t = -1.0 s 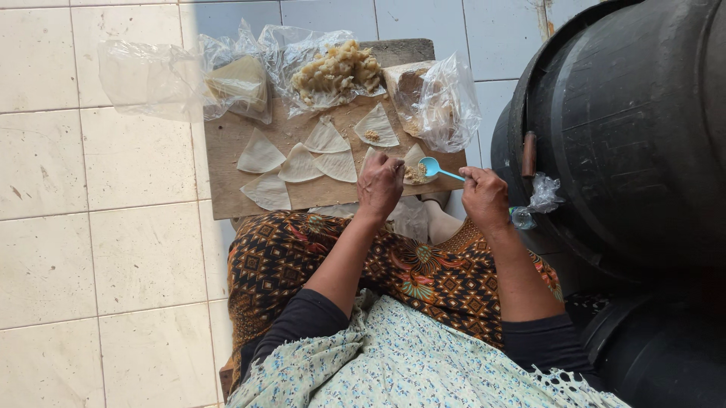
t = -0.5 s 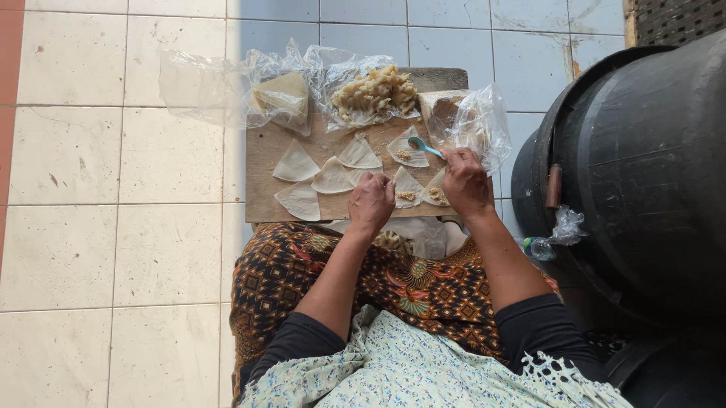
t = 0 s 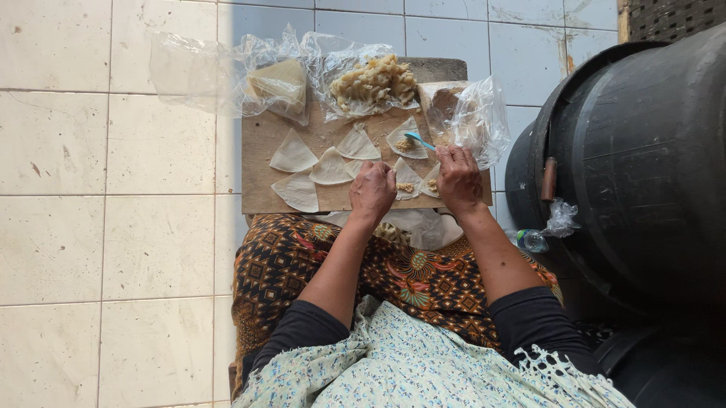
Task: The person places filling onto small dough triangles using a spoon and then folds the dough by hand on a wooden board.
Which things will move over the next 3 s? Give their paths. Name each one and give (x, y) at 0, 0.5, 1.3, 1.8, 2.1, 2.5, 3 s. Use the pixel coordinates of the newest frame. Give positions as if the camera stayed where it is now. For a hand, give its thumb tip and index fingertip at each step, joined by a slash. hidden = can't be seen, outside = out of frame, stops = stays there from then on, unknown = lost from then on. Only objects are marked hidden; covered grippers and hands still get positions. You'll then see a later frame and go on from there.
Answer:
light blue plastic spoon: (421, 142) (505, 131) (471, 137) stops
left hand: (394, 171)/(389, 173) (409, 179)/(405, 180) (426, 184)/(420, 184) (429, 182)/(425, 181) (430, 173)/(430, 170) (428, 184)/(430, 170) (430, 185)/(436, 181)
right hand: (445, 161)/(438, 146) (525, 142)/(521, 134) (457, 196)/(463, 192) (449, 183)/(451, 187) (449, 182)/(449, 186) (448, 189)/(445, 183) (450, 193)/(443, 188)

